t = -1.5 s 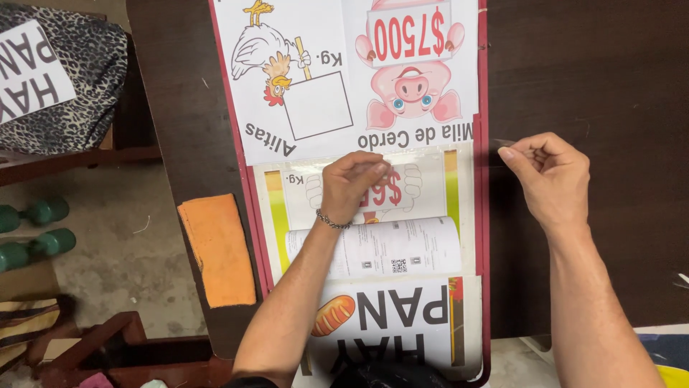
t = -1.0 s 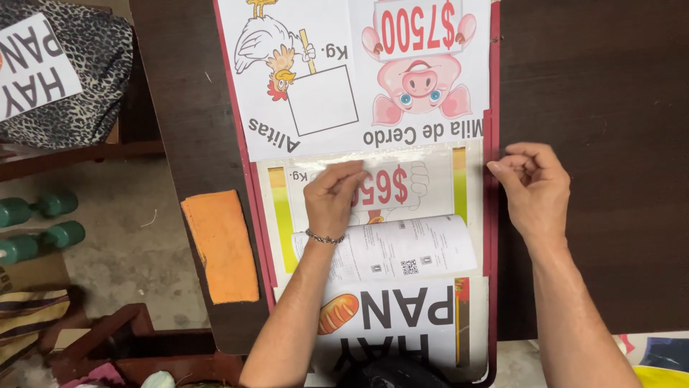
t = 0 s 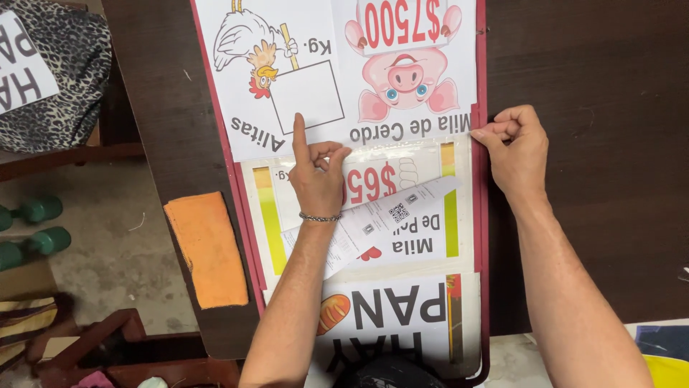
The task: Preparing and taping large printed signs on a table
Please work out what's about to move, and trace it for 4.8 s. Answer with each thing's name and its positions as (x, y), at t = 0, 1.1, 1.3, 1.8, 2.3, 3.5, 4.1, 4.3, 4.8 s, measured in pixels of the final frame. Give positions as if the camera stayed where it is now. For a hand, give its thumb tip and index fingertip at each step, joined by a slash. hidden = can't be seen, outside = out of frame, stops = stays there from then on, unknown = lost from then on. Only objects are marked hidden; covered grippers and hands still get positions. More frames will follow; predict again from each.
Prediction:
right hand: (477, 133)/(496, 121) (469, 133)/(492, 120) (470, 133)/(493, 121) (469, 132)/(493, 121) (469, 132)/(493, 122) (468, 131)/(499, 117) (448, 177)/(426, 147) (440, 171)/(422, 153) (427, 181)/(418, 137)

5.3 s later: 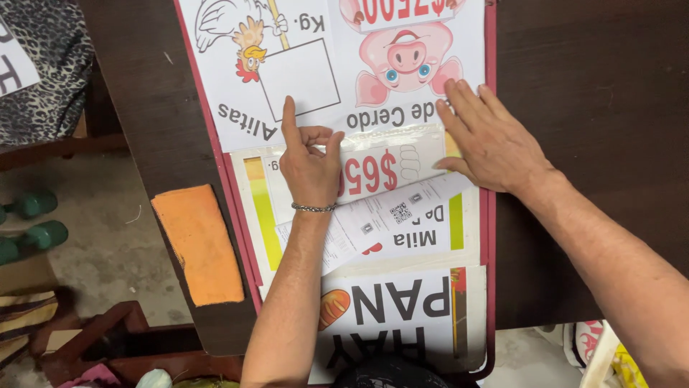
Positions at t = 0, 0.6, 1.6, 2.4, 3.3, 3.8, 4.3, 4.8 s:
left hand: (337, 135)/(290, 100) (337, 135)/(292, 101) (330, 132)/(283, 103) (328, 135)/(283, 104) (335, 125)/(321, 114) (430, 173)/(431, 127) (386, 172)/(367, 134) (410, 176)/(374, 127)
right hand: (432, 170)/(434, 102) (425, 155)/(404, 128) (378, 157)/(341, 123) (390, 181)/(367, 128) (447, 153)/(457, 101) (452, 150)/(450, 110) (449, 153)/(450, 110) (443, 157)/(451, 110)

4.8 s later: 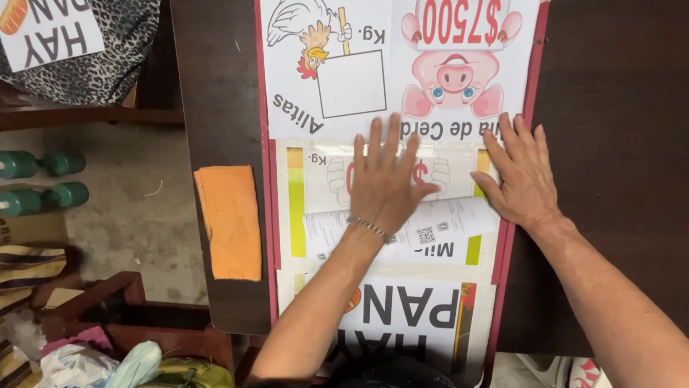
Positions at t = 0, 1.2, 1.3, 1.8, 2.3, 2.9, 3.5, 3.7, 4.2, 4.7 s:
left hand: (439, 186)/(414, 136) (398, 183)/(369, 153) (408, 183)/(382, 145) (414, 175)/(374, 128) (408, 163)/(369, 122) (415, 160)/(374, 120) (461, 185)/(429, 134) (464, 184)/(430, 131) (453, 201)/(421, 152) (486, 199)/(456, 151)

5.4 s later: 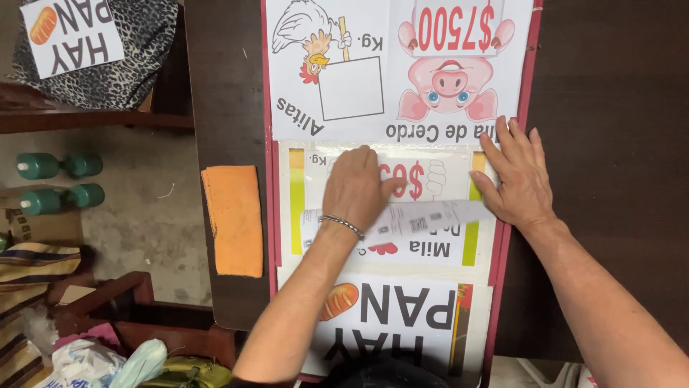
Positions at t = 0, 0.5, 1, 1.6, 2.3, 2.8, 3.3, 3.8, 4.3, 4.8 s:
left hand: (405, 183)/(374, 162) (413, 176)/(387, 142) (416, 164)/(387, 128) (454, 184)/(447, 147) (499, 175)/(506, 149) (502, 166)/(512, 132) (502, 168)/(512, 122) (505, 198)/(508, 148) (513, 188)/(508, 144) (494, 186)/(501, 167)

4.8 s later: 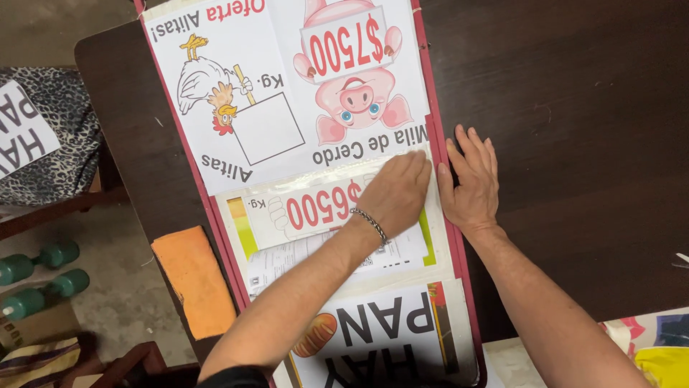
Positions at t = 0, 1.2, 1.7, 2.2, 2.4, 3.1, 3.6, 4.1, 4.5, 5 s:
left hand: (428, 185)/(429, 165) (343, 195)/(337, 175) (349, 190)/(348, 159) (364, 184)/(370, 153) (339, 187)/(345, 158) (403, 171)/(412, 142) (416, 171)/(422, 141) (424, 184)/(414, 170) (406, 167)/(414, 149) (389, 176)/(401, 169)

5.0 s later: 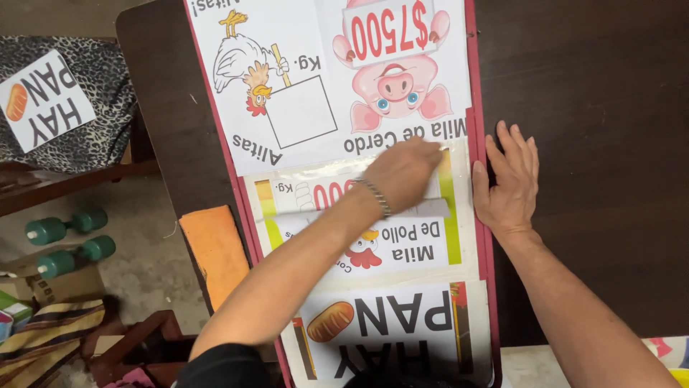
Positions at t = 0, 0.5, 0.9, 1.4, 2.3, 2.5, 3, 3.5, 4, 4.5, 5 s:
left hand: (423, 170)/(436, 164) (395, 171)/(409, 167) (356, 176)/(369, 166) (425, 163)/(433, 145) (500, 153)/(477, 121) (486, 173)/(454, 135) (472, 189)/(430, 152) (379, 186)/(338, 158) (360, 180)/(330, 144) (365, 177)/(325, 144) (383, 234)/(360, 204)

